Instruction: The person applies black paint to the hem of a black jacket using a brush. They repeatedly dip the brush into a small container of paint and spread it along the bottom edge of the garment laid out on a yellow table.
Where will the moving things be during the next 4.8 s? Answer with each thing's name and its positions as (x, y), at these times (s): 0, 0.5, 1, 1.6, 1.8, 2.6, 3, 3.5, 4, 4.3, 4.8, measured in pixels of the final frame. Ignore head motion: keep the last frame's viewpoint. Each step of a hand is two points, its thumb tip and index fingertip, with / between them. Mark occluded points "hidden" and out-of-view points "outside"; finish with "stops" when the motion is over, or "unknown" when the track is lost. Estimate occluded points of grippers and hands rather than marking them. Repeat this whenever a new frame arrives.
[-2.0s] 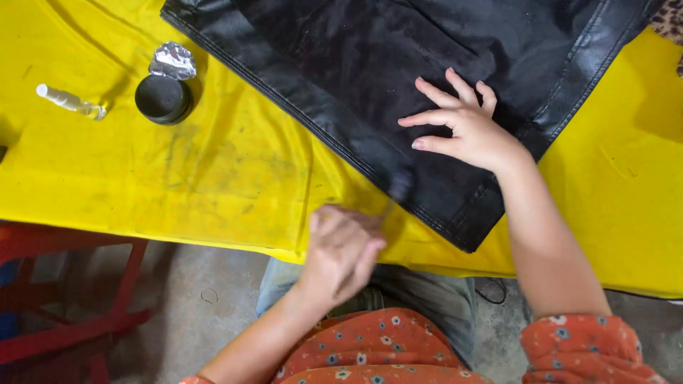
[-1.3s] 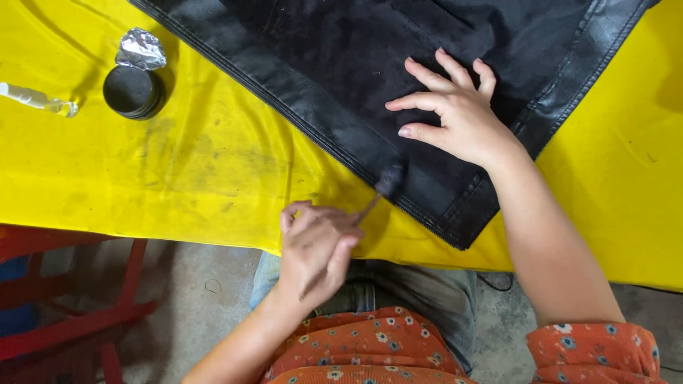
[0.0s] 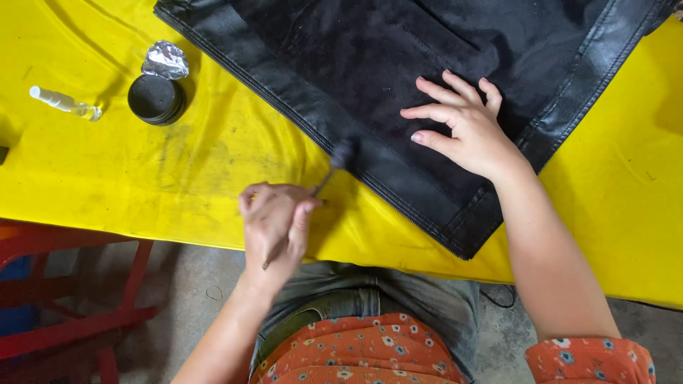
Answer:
stick brush with dark padded tip: (318, 190) (306, 178) (340, 183) (376, 226) (312, 204) (347, 203) (385, 229) (408, 244) (367, 217) (352, 195) (408, 249)
left hand: (311, 203)/(318, 209) (300, 188)/(310, 197) (339, 203)/(345, 208) (355, 242)/(357, 256) (309, 223)/(317, 234) (345, 219)/(353, 229) (380, 241)/(379, 250) (406, 257)/(401, 261) (361, 239)/(363, 246) (351, 219)/(352, 226) (408, 278)/(397, 272)

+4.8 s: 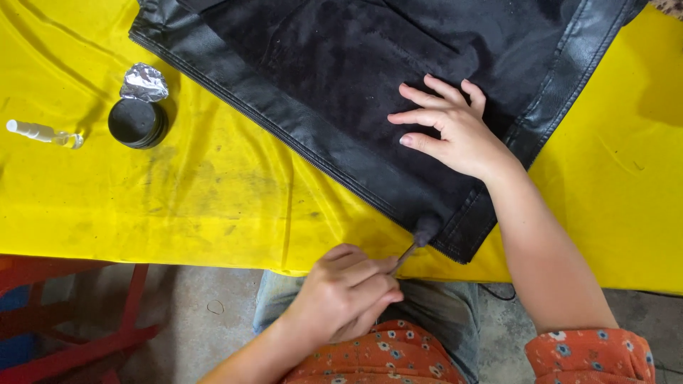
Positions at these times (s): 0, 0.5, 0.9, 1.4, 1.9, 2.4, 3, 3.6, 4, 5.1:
stick brush with dark padded tip: (398, 262) (418, 254) (423, 259) (406, 247) (384, 247) (359, 240) (371, 221) (366, 244) (371, 267) (369, 252)
left hand: (399, 294)/(389, 286) (426, 284)/(411, 280) (430, 289)/(411, 284) (407, 274)/(393, 271) (390, 266)/(375, 267) (363, 257)/(356, 259) (373, 244)/(367, 242) (370, 275)/(361, 271) (361, 287)/(363, 286) (356, 274)/(359, 279)
right hand: (404, 139)/(390, 123) (403, 139)/(390, 124) (403, 140)/(390, 124) (402, 140)/(389, 124) (402, 138)/(389, 122) (401, 138)/(388, 123) (400, 138)/(388, 124) (426, 230)/(426, 186) (429, 242)/(461, 196) (432, 245)/(456, 198)

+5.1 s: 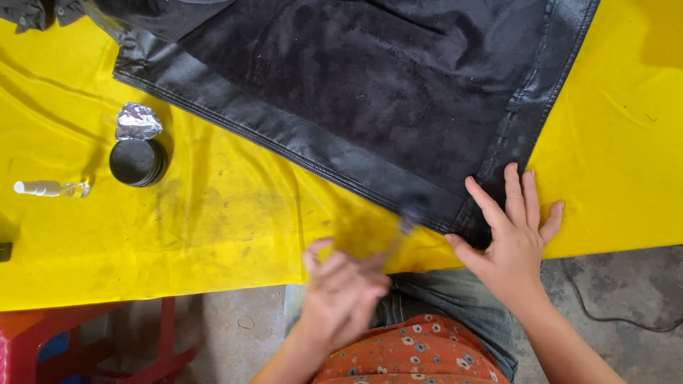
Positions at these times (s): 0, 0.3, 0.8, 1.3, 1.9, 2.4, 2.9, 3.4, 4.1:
stick brush with dark padded tip: (386, 256) (309, 231) (318, 222) (336, 202) (330, 211) (310, 215) (313, 216) (318, 204) (354, 229)
left hand: (378, 281)/(381, 284) (308, 255)/(319, 258) (316, 251)/(326, 257) (336, 219)/(339, 228) (336, 220)/(332, 232) (319, 220)/(318, 229) (321, 223)/(322, 233) (325, 216)/(325, 227) (365, 245)/(360, 253)

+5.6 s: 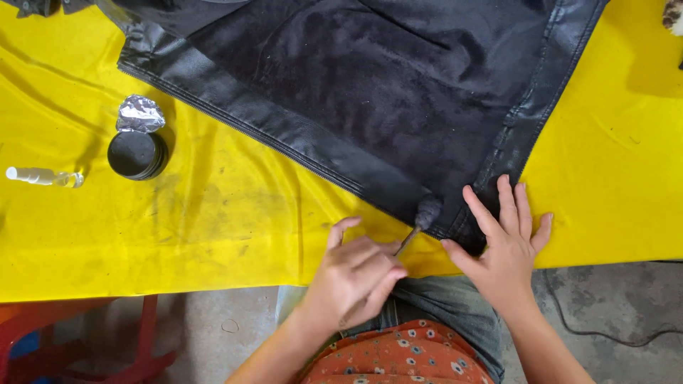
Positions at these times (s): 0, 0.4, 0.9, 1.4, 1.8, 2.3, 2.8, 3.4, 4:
stick brush with dark padded tip: (398, 250) (277, 196) (265, 191) (51, 191) (87, 196) (317, 215) (348, 222) (393, 232) (355, 209)
left hand: (396, 266)/(391, 269) (282, 228)/(285, 220) (269, 219)/(277, 211) (58, 216)/(70, 199) (101, 203)/(104, 187) (317, 242)/(326, 229) (346, 245)/(355, 238) (392, 249)/(400, 243) (359, 229)/(370, 224)
right hand: (444, 243)/(464, 192) (533, 225)/(535, 200) (529, 209)/(525, 208) (547, 196)/(545, 194) (470, 97)/(463, 79) (377, 109)/(375, 61) stops

